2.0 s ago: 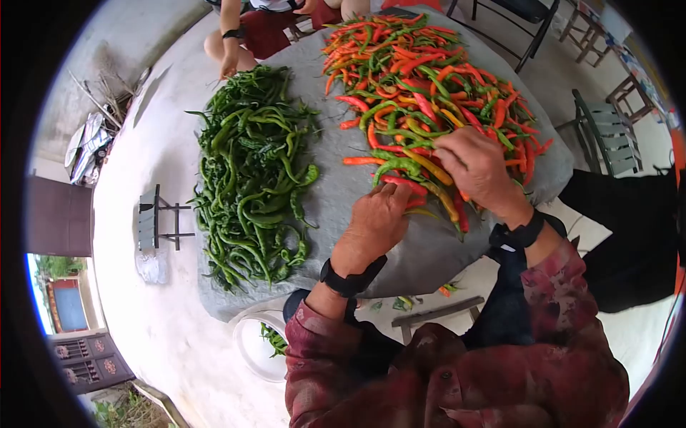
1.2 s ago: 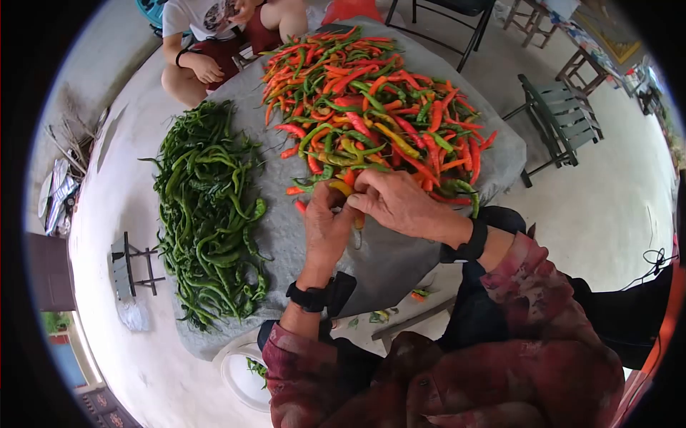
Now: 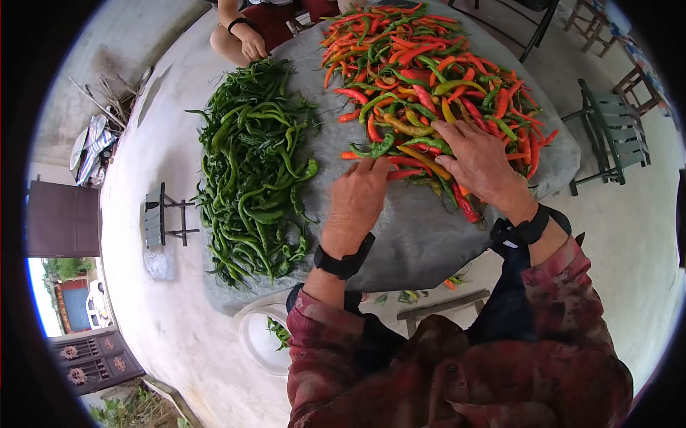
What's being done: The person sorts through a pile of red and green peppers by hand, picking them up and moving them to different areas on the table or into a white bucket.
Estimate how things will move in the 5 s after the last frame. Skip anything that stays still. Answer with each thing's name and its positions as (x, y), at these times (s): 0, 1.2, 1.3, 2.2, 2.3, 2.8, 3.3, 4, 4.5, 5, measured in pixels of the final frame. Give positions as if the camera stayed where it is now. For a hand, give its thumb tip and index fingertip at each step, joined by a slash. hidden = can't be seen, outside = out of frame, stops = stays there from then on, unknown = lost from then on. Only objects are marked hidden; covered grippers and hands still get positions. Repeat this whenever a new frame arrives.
smooth red pepper: (405, 173) (435, 190) stops
hooked green pepper: (526, 189) (526, 189) (526, 189) (526, 189) (526, 201) (510, 158) (461, 120) stops
tapered red-orange pepper: hidden hidden hidden hidden hidden hidden hidden (522, 153) (466, 81) (502, 94)
left hand: (382, 182)/(384, 173) (411, 193)/(418, 180) (412, 193)/(419, 180) (416, 194)/(423, 179) (415, 196)/(422, 176) (413, 196)/(419, 176) (414, 198)/(420, 175) (410, 198)/(417, 177) (412, 195)/(422, 174) (413, 196)/(422, 175)
right hand: (446, 154)/(440, 127) (537, 103)/(538, 99) (527, 118)/(528, 113) (515, 180)/(520, 168) (512, 182)/(516, 169) (513, 117)/(518, 113) (495, 88)/(499, 73) (520, 129)/(517, 107) (485, 96)/(484, 82) (536, 85)/(528, 71)

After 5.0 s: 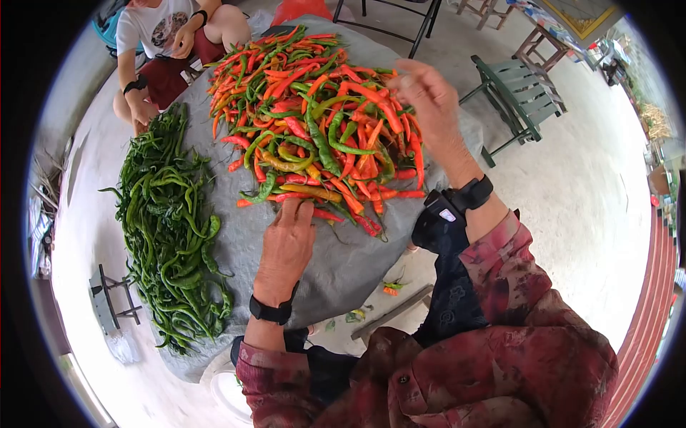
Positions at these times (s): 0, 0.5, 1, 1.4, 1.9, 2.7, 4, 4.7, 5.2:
slender orange pepper: hidden hidden hidden hidden hidden hidden (358, 88) (354, 103) (342, 102)
left hand: (308, 227)/(310, 205) (309, 228)/(310, 205) (307, 226)/(310, 208) (320, 219)/(315, 207) (307, 223)/(309, 206) (304, 223)/(307, 211) (297, 220)/(299, 209) (296, 215)/(290, 189) (297, 215)/(295, 189)
right hand: (401, 79)/(392, 67) (428, 126)/(425, 117) (399, 65)/(402, 55) (384, 81)/(385, 74) (373, 37)/(362, 15) (285, 135)/(277, 131) (354, 89)/(348, 97) (383, 87)/(382, 68) (359, 117)/(361, 90)

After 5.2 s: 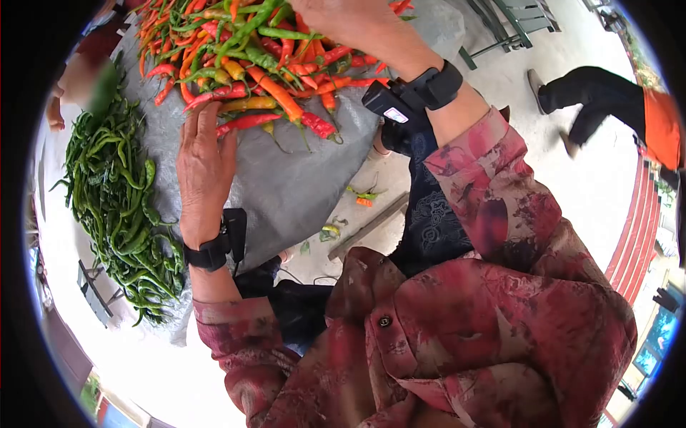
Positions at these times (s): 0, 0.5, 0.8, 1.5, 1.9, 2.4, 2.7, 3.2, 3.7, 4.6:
bumpy light green pepper: hidden hidden hidden (249, 9) (246, 17) outside outside (248, 3) hidden hidden
right hand: outside outside (298, 10)/outside (273, 15)/outside (268, 22)/outside outside (277, 3)/outside (270, 32)/(256, 15) (273, 39)/(258, 18) (264, 35)/(255, 20)

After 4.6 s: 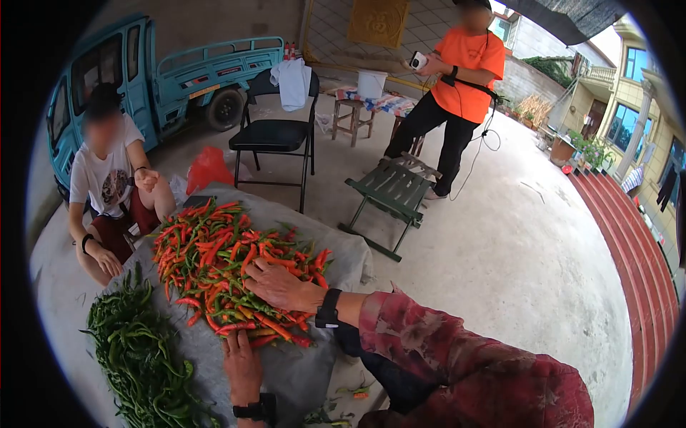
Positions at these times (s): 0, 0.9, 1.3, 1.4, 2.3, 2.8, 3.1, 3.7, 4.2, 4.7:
bumpy light green pepper: hidden (260, 246) (267, 241) (268, 243) (242, 252) stops
long glossy red pepper: (237, 326) (237, 326) (237, 326) (237, 326) (237, 326) (237, 326) (237, 326) (230, 322) (221, 325) (227, 324)
left hand: (250, 353)/(241, 329) (255, 351)/(241, 328) (251, 348)/(241, 329) (250, 347)/(241, 329) (197, 311)/(188, 291) (194, 310)/(187, 299) (215, 305)/(206, 297) (247, 323)/(243, 316) (229, 328)/(229, 324) (236, 328)/(232, 319)
right hand: (259, 291)/(253, 282) (254, 263)/(260, 259) (257, 256)/(265, 257) (257, 255)/(266, 257) (254, 270)/(251, 249) (254, 279)/(249, 261) (250, 281)/(251, 272) (237, 323)/(231, 310) (239, 320)/(229, 305) (245, 303)/(236, 292)

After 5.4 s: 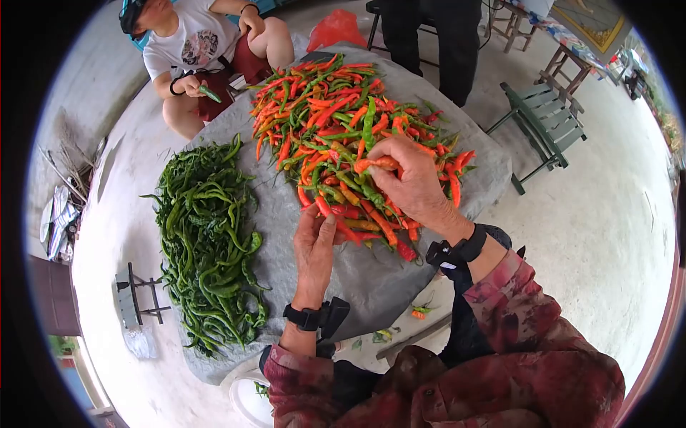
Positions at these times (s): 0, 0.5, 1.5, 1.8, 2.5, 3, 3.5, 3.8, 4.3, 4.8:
bumpy light green pepper: (369, 121) (366, 123) (359, 183) (396, 131) (332, 212) (345, 202) hidden hidden hidden hidden
wrinkled orange pepper: (375, 164) (371, 204) hidden hidden hidden hidden hidden hidden hidden hidden
long glossy red pepper: (331, 217) (345, 228) (340, 245) (340, 245) hidden hidden hidden hidden hidden hidden
thick curved green pepper: (378, 160) (378, 160) (366, 246) (362, 254) stops
long curved orange pepper: hidden hidden hidden hidden hidden hidden (354, 120) (366, 141) (364, 154) (373, 172)
left hand: (330, 214)/(326, 200) (337, 221)/(333, 209) (334, 227)/(329, 213) (326, 225)/(317, 209) (337, 231)/(320, 203) (333, 229)/(314, 202) (336, 231)/(321, 203) (337, 231)/(324, 204) (339, 231)/(335, 213) (339, 233)/(337, 215)
right hand: (375, 168)/(375, 158) (374, 156)/(366, 147) (357, 230)/(348, 219) (383, 177)/(380, 169) (369, 246)/(353, 233) (377, 149)/(371, 127) (360, 128)/(363, 107) (372, 124)/(379, 120) (374, 155)/(377, 139) (397, 180)/(390, 169)

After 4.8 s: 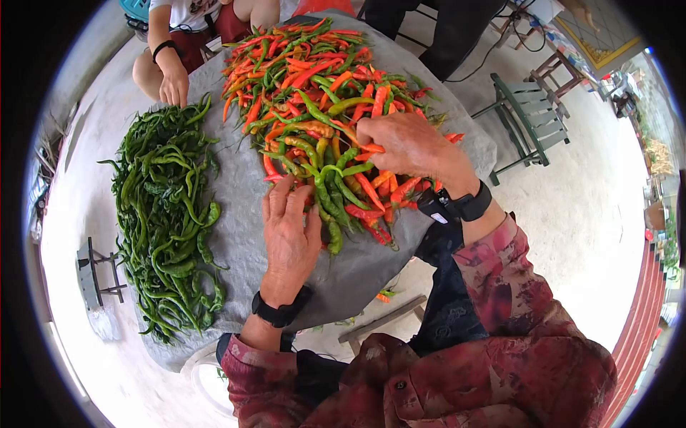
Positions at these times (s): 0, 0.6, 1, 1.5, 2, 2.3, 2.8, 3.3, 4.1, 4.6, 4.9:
long curved orange pepper: (357, 139) (361, 104) (362, 163) (362, 163) (362, 163) (362, 163) (362, 163) hidden hidden hidden hidden
bunch of orange and olive peppers: hidden hidden (388, 139) (393, 90) (425, 72) (408, 78) (308, 174) (316, 162) (314, 154) (314, 154) (296, 161)
left hand: (308, 208)/(307, 187) (307, 213)/(311, 193) (309, 212)/(315, 193) (309, 211)/(314, 194) (310, 211)/(313, 191) (307, 202)/(298, 180) (305, 198)/(306, 191) (306, 201)/(296, 186) (312, 207)/(300, 194) (305, 200)/(301, 195) (285, 197)/(302, 197)
right hand: (379, 153)/(373, 140) (379, 108)/(378, 103) (399, 147)/(401, 133) (390, 109)/(404, 94) (415, 78)/(431, 65) (407, 86)/(411, 68) (315, 190)/(307, 155) (378, 136)/(384, 126) (381, 163)/(386, 148) (359, 147)/(364, 128) (337, 195)/(320, 190)

